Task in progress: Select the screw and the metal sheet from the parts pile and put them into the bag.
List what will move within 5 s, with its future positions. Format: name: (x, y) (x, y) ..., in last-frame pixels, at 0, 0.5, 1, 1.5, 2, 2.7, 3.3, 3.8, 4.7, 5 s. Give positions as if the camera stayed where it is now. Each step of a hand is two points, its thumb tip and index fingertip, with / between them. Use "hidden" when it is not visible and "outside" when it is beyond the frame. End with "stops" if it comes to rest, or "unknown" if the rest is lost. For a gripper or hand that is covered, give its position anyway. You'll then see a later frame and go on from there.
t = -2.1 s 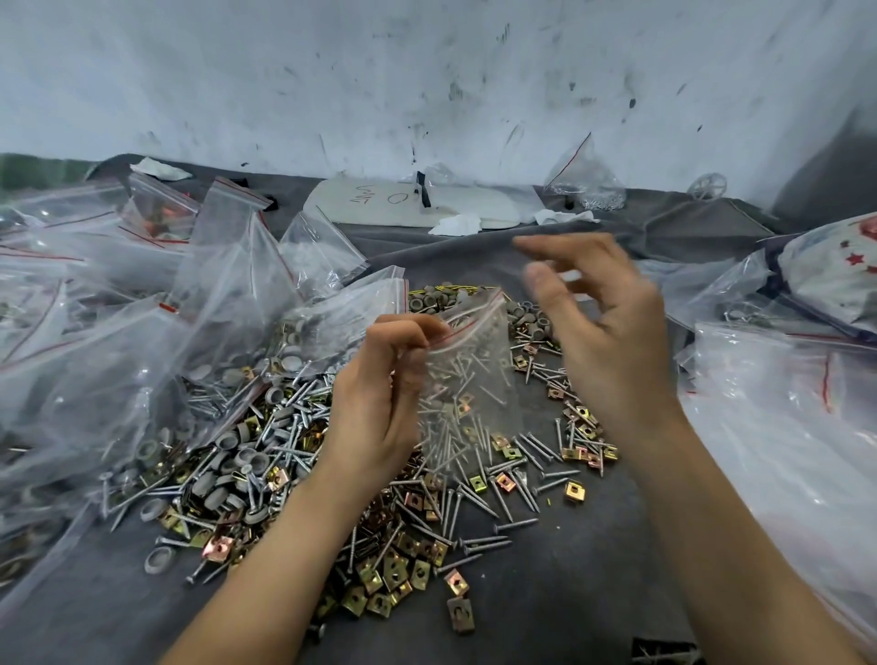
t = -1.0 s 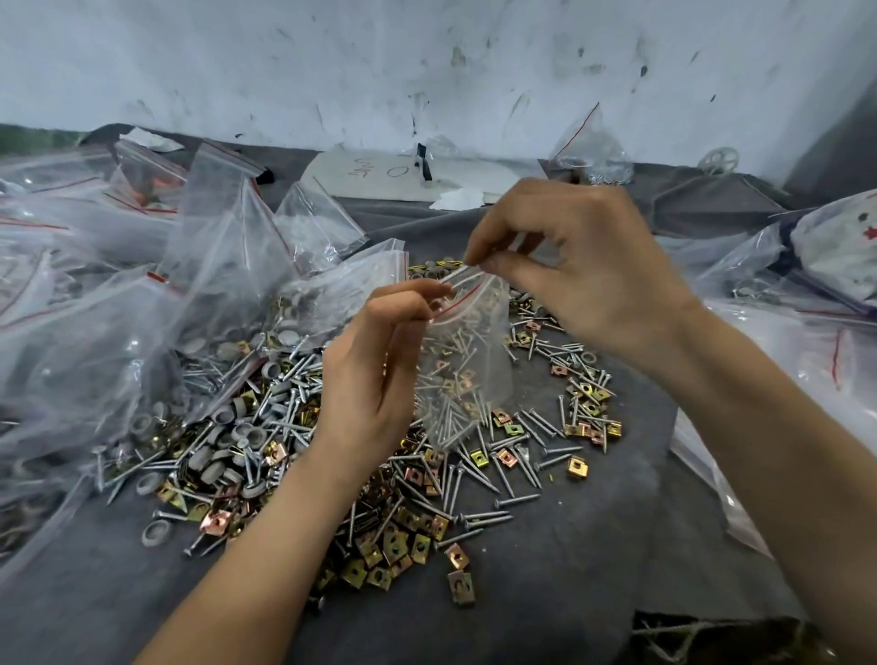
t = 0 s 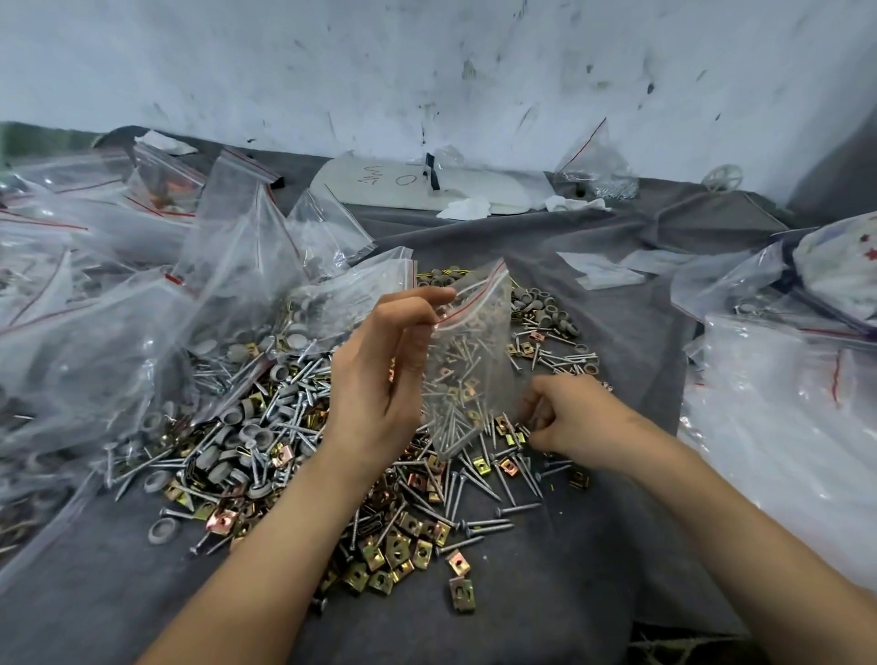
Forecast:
small clear zip bag with red seal: (469, 357) (459, 351) (411, 329) (386, 328) (448, 326) (453, 347) (451, 344) (465, 368) stops
silver screw: hidden (528, 255) (526, 296) (494, 407) (517, 270) hidden hidden hidden hidden hidden
silver screw: hidden hidden hidden hidden hidden hidden (516, 407) (447, 278) hidden hidden
silver screw: hidden hidden hidden hidden hidden hidden hidden hidden (531, 302) (459, 300)
left hand: (420, 313)/(430, 311) (425, 316)/(426, 309) (348, 288)/(354, 281) (316, 292)/(327, 290) (400, 303)/(420, 308) (395, 308)/(416, 308) (393, 303)/(409, 295) (408, 317)/(426, 317) (419, 316)/(434, 324) (420, 319)/(438, 323)
right hand: (526, 438)/(518, 422) (519, 247)/(525, 223) (544, 277)/(528, 263) (500, 398)/(459, 396) (536, 274)/(527, 239) (523, 306)/(515, 293) (515, 420)/(515, 415) (450, 266)/(447, 260) (530, 279)/(540, 267) (474, 283)/(472, 262)

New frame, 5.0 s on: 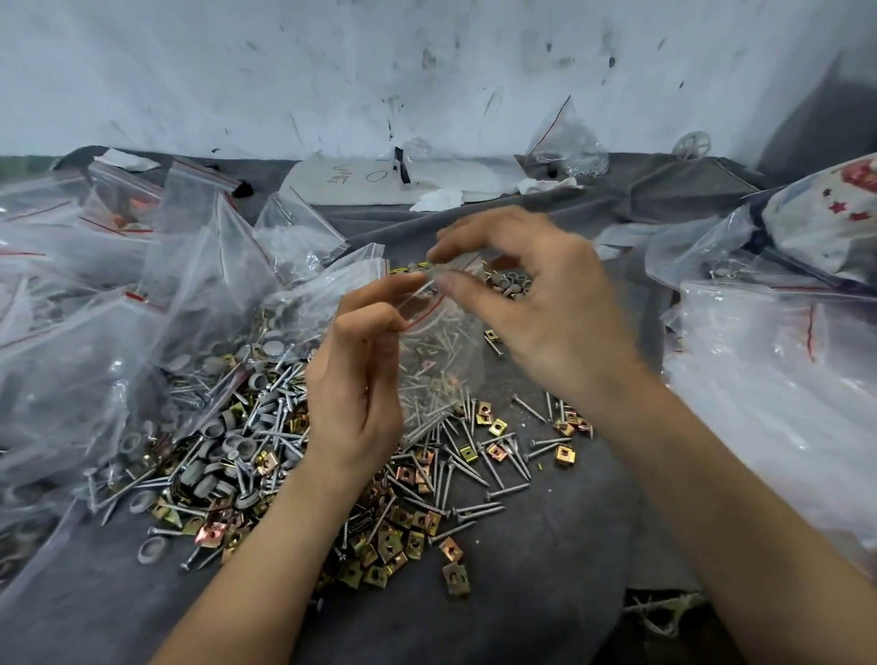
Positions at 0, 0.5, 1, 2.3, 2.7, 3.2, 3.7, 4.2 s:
small clear zip bag with red seal: (438, 354) (431, 346) (433, 349) (441, 349) (448, 357) (443, 352) (442, 351) (454, 365)
left hand: (384, 312)/(404, 315) (372, 310)/(390, 309) (374, 314)/(393, 313) (402, 318)/(414, 316) (410, 324)/(425, 325) (397, 315)/(413, 316) (397, 318)/(412, 317) (422, 328)/(437, 328)
right hand: (436, 272)/(432, 251) (475, 415)/(479, 399) (492, 375)/(493, 369) (467, 432)/(462, 425) (481, 269)/(466, 252) (492, 328)/(482, 318) (481, 425)/(476, 415) (448, 293)/(438, 275)

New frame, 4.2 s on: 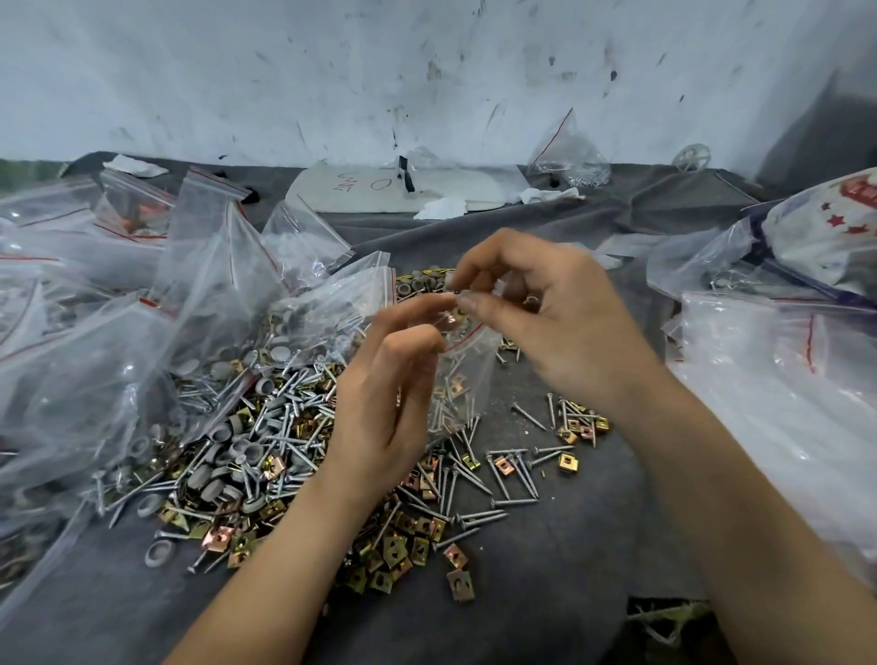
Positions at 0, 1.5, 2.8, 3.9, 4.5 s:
small clear zip bag with red seal: (462, 373) (452, 370) (440, 361) stops
left hand: (431, 336)/(445, 337) (410, 326)/(422, 326) (388, 319)/(404, 315) stops
right hand: (456, 303)/(447, 286) (451, 287)/(433, 276) (492, 278)/(494, 262) (437, 392)/(443, 394) (492, 280)/(490, 263)

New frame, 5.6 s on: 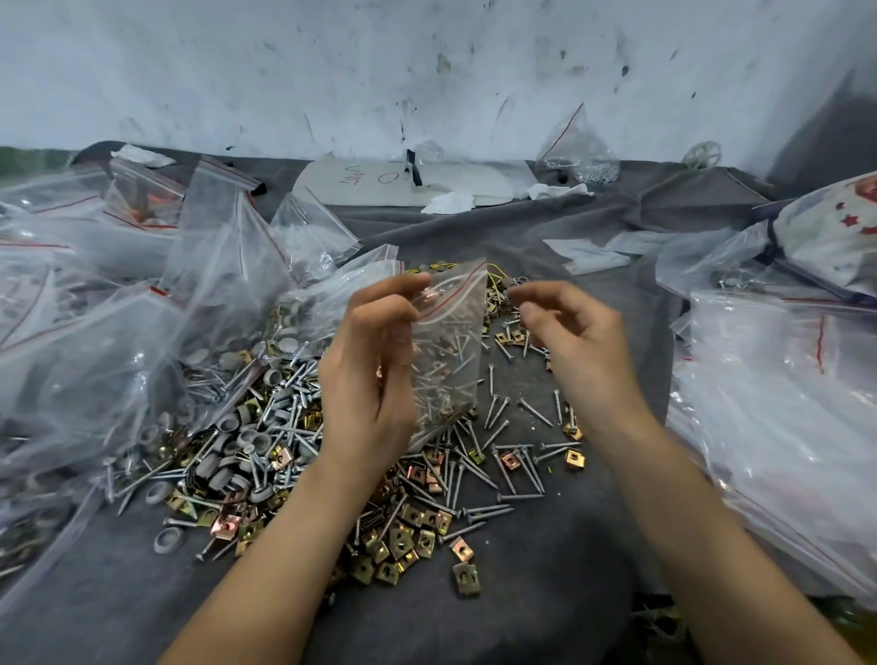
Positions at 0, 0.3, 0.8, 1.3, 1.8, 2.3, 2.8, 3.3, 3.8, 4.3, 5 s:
small clear zip bag with red seal: (447, 354) (420, 334) (382, 339) (377, 337) (381, 342) (392, 341) (397, 338) (388, 332) (390, 334) (398, 341) (395, 334)
left hand: (399, 311)/(416, 307) (366, 305)/(383, 295) (315, 292)/(318, 277) (310, 299)/(316, 288) (312, 297)/(316, 283) (339, 297)/(348, 287) (342, 302)/(357, 291) (325, 303)/(343, 285) (330, 304)/(340, 291) (341, 303)/(353, 288) (336, 304)/(350, 288)
right hand: (519, 305)/(506, 293) (476, 377)/(471, 364) (451, 402)/(433, 395) (432, 347)/(417, 320) (456, 343)/(445, 331) (463, 304)/(462, 286) (426, 242)/(423, 237) (421, 359)/(423, 364) (428, 360)/(431, 347) (399, 257)/(380, 234) (435, 385)/(431, 373)

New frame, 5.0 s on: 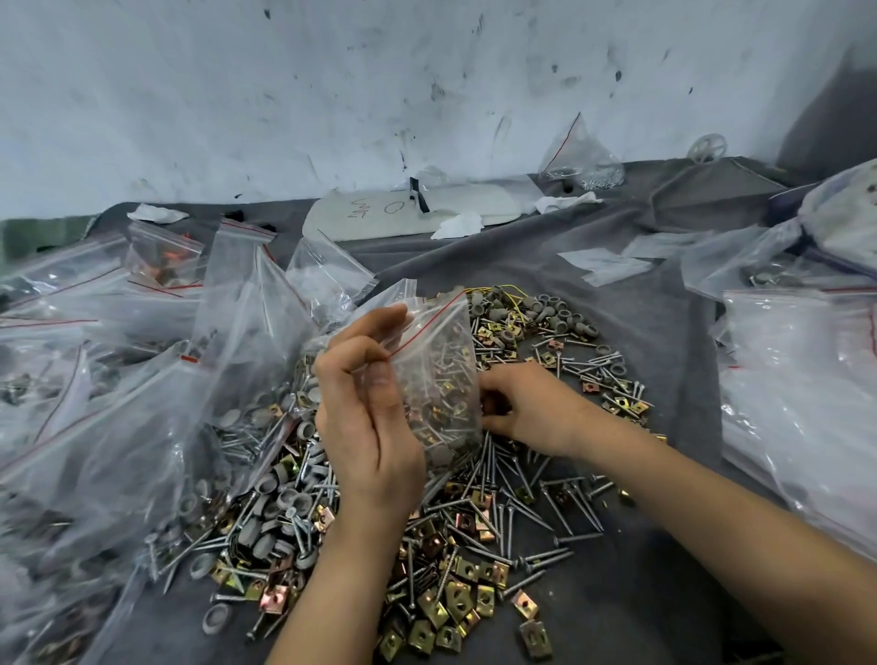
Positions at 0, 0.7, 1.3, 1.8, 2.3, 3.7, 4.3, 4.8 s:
right hand: (471, 421)/(465, 407) (464, 266)/(486, 239) (461, 376)/(458, 377) (458, 389)/(466, 407) (464, 273)/(474, 259) (448, 391)/(452, 385) (460, 275)/(469, 257) (511, 329)/(499, 323)

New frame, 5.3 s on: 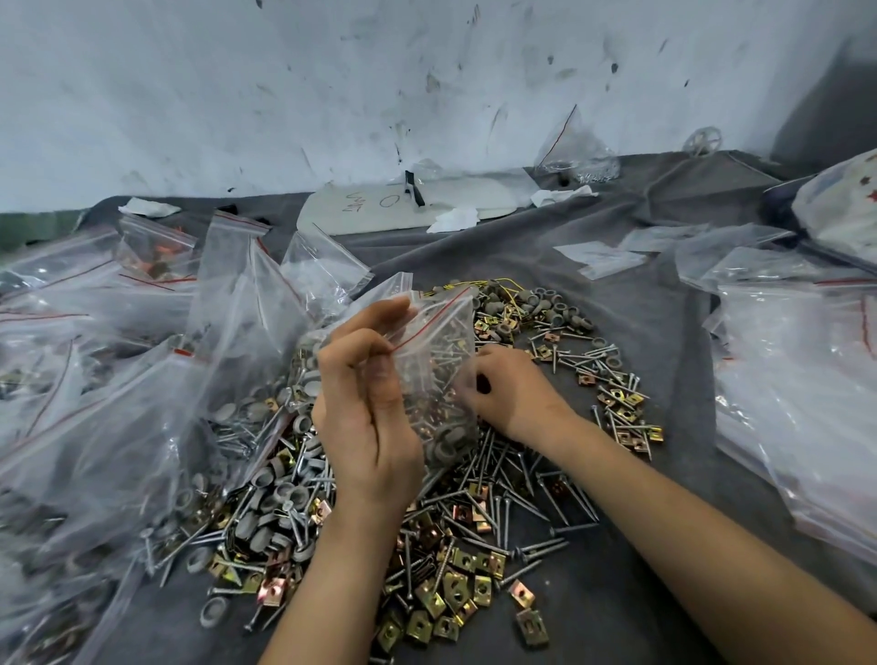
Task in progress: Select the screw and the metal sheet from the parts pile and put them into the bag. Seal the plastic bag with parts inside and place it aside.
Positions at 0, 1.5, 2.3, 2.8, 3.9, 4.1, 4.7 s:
small clear zip bag with red seal: (436, 377) (488, 378) (547, 425) (559, 435) (564, 439) (554, 434) (561, 439)
left hand: (372, 349)/(387, 336) (424, 316)/(425, 279) (527, 377)/(520, 351) (543, 378)/(549, 377) (543, 379)/(537, 376) (514, 377)/(526, 355) (555, 389)/(543, 353)
right hand: (454, 383)/(461, 396) (512, 314)/(507, 259) (555, 374)/(562, 371) (536, 389)/(537, 389) (557, 395)/(573, 389) (593, 384)/(580, 374) (572, 386)/(583, 372)

